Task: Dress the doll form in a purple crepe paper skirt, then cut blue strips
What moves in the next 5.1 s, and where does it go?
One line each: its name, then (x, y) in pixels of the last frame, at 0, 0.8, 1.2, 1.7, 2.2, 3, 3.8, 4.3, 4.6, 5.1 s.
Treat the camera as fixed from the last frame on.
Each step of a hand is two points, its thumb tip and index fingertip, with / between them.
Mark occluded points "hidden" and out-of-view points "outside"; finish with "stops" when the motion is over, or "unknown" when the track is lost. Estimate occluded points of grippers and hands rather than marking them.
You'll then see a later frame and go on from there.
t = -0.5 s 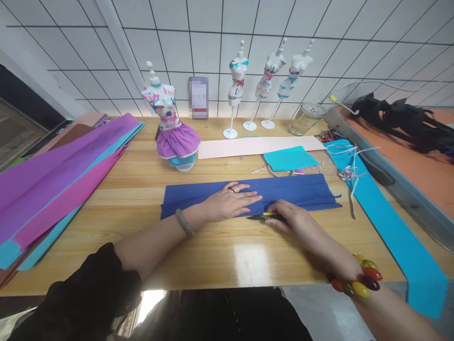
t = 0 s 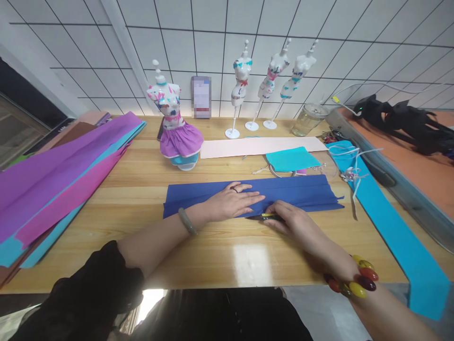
black and yellow thread snips: (264, 217) (259, 217) (257, 217) (254, 217) (250, 218) (246, 218) (236, 219) (233, 220) (234, 220) (229, 219)
left hand: (253, 212)/(264, 199) (229, 207)/(240, 199) (230, 213)/(237, 202) (229, 214)/(236, 203) (228, 214)/(236, 203) (229, 211)/(236, 203) stops
right hand: (267, 220)/(267, 217) (261, 220)/(261, 214) (261, 219)/(261, 214) (259, 220)/(259, 215) (254, 221)/(255, 215) (248, 221)/(250, 218) (239, 223)/(242, 217) (235, 224)/(238, 218) (236, 224)/(239, 218) (231, 224)/(234, 218)

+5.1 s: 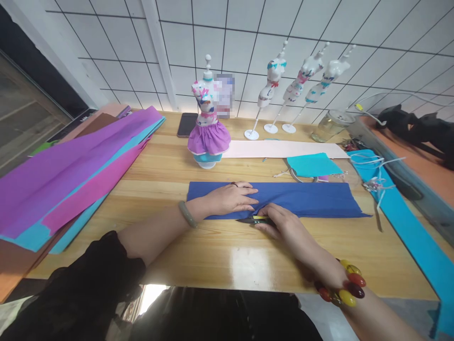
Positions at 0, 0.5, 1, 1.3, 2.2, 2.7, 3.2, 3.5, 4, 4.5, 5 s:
black and yellow thread snips: (253, 220) (251, 221) (250, 220) (244, 222) (239, 221) (234, 221) (232, 222) (231, 222) (226, 222) (222, 222) (220, 222)
left hand: (253, 210)/(259, 205) (232, 213)/(241, 205) unknown
right hand: (256, 224)/(258, 219) (255, 225)/(256, 219) (252, 224)/(255, 219) (247, 225)/(250, 219) (242, 226)/(245, 220) (238, 225)/(240, 220) (234, 225)/(237, 219) (233, 225)/(236, 220) (228, 226)/(232, 220) (225, 226)/(229, 220) (223, 227)/(227, 220)

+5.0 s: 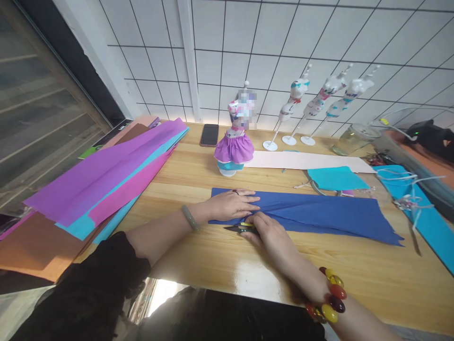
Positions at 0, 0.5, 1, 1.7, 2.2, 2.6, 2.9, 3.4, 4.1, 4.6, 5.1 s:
black and yellow thread snips: (241, 228) (239, 227) (235, 228) (232, 228) (228, 228) (225, 228) (224, 229) (215, 250) (438, 258) outside outside
wide dark blue crepe paper sheet: (297, 210) (297, 211) (297, 211) (298, 211) (300, 212) (300, 213) (300, 212) (304, 211) (308, 209) (318, 207) (316, 207)
left hand: (251, 215)/(260, 211) (250, 214)/(261, 212) (250, 213)/(260, 211) (250, 213)/(260, 212) (249, 212)/(260, 212) (250, 213)/(260, 211) (250, 215)/(260, 211) (252, 215)/(260, 211) (252, 213)/(263, 205) (273, 210)/(274, 194) (276, 207)/(269, 202)
right hand: (244, 233)/(248, 226) (241, 232)/(245, 227) (239, 232)/(242, 226) (235, 232)/(238, 226) (232, 232)/(235, 225) (229, 231)/(232, 226) (228, 231)/(231, 226) (218, 255)/(222, 244) (429, 266)/(425, 261) outside outside

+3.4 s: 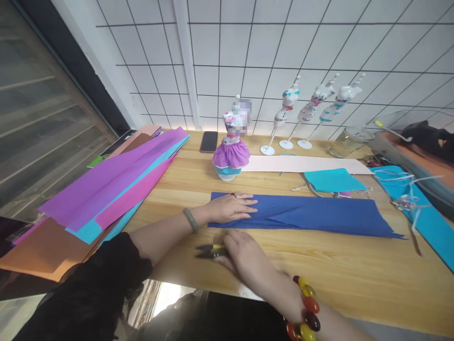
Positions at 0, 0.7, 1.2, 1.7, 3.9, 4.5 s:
black and yellow thread snips: (213, 251) (435, 257) outside outside outside hidden
wide dark blue crepe paper sheet: (296, 211) (313, 210) (327, 209) (326, 208) (176, 201) (185, 202)
narrow dark blue crepe paper strip: hidden hidden hidden hidden (283, 226) (300, 227)
left hand: (249, 218)/(258, 214) (249, 216)/(261, 207) (270, 212)/(271, 197) (273, 210)/(266, 205) (178, 186)/(175, 184) (254, 219)/(247, 213)
right hand: (217, 258)/(221, 247) (428, 266)/(426, 261) outside outside (360, 232)/(350, 232) (382, 234)/(373, 235)

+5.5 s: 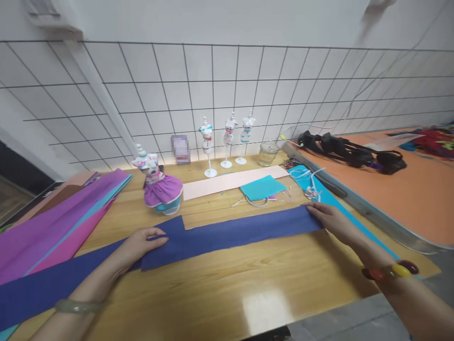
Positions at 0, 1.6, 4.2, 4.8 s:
narrow dark blue crepe paper strip: (238, 233) (236, 235) (243, 255) (227, 255)
left hand: (170, 239)/(168, 239) (163, 236)/(163, 238) (133, 219)/(130, 223) (164, 267)/(159, 273)
right hand: (305, 207)/(302, 210) (311, 210)/(309, 210) (297, 219)/(294, 217) (300, 218)/(296, 218)

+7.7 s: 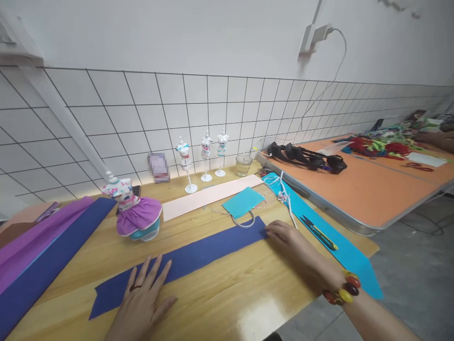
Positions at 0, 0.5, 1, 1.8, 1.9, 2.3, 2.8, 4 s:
narrow dark blue crepe paper strip: (192, 257) (198, 254) (203, 250) (199, 251) stops
pale pink paper strip: (214, 193) (214, 193) (214, 193) (214, 191) (214, 189) (220, 165) (237, 211) (191, 296)
left hand: (171, 295)/(171, 265) (168, 293)/(171, 265) (179, 282)/(185, 261) (180, 253)/(181, 258) (180, 254)/(181, 258) (179, 253)/(182, 255) (147, 259)/(181, 239) (166, 304)/(170, 292)
right hand: (270, 234)/(262, 233) (265, 213)/(261, 215) (253, 201)/(249, 201) (217, 200)/(217, 194) (220, 192)/(220, 189) (246, 156)/(241, 157) (305, 184)/(300, 177) (257, 272)/(251, 270)

